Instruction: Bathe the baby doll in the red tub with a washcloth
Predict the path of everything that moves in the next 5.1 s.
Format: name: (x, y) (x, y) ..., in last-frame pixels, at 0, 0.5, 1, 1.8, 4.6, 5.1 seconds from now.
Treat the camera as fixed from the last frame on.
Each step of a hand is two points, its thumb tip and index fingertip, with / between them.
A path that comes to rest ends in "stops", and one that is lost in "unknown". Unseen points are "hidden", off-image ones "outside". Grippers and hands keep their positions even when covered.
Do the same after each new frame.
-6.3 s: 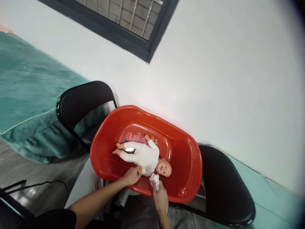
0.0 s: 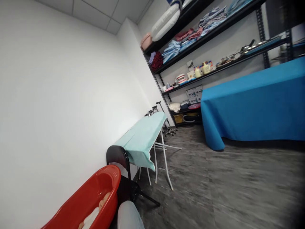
baby doll in white onesie: (92, 217) (92, 217) (92, 217) (92, 217) (139, 164) (143, 142)
white printed washcloth: hidden hidden outside outside (140, 160) (145, 143)

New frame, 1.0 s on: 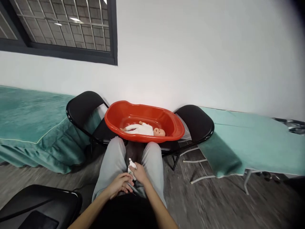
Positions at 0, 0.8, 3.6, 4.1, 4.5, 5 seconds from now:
baby doll in white onesie: (144, 130) (144, 130) (214, 157) (243, 147) (251, 148) (247, 151)
white printed washcloth: (132, 168) (130, 165) (247, 174) (268, 165) (282, 158) (278, 161)
left hand: (133, 177)/(133, 179) (133, 175)/(134, 178) (208, 152)/(203, 142) (233, 155)/(215, 140) (239, 146)/(239, 140) (244, 160)/(236, 151)
right hand: (131, 166)/(131, 169) (129, 165)/(131, 169) (253, 153)/(245, 152) unknown

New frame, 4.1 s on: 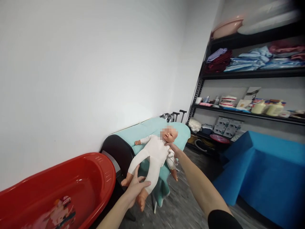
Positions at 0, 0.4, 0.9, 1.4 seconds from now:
baby doll in white onesie: (155, 153) (159, 146) stops
white printed washcloth: (168, 167) (170, 150) stops
left hand: (150, 182)/(137, 166) (150, 164)/(149, 156) (159, 173)/(153, 165) (155, 170)/(153, 164)

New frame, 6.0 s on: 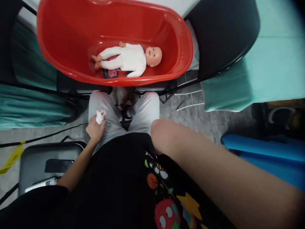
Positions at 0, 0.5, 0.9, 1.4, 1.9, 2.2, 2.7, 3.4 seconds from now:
white printed washcloth: (100, 117) (98, 118) (98, 117) (90, 114) (95, 105) (99, 111) (96, 109) (95, 115)
left hand: (103, 120)/(97, 115) (102, 120)/(96, 116) (102, 121)/(96, 116) (92, 117)/(87, 113) (96, 106)/(91, 105) (100, 110)/(96, 109) (98, 113)/(94, 109) (97, 120)/(94, 116)

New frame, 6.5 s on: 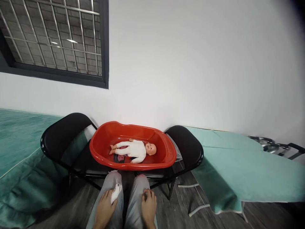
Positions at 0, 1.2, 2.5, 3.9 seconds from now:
white printed washcloth: hidden (119, 196) (122, 189) (122, 207)
right hand: (144, 195)/(141, 191) (122, 195)/(124, 190) (135, 184)/(136, 180) (127, 193)/(127, 195)

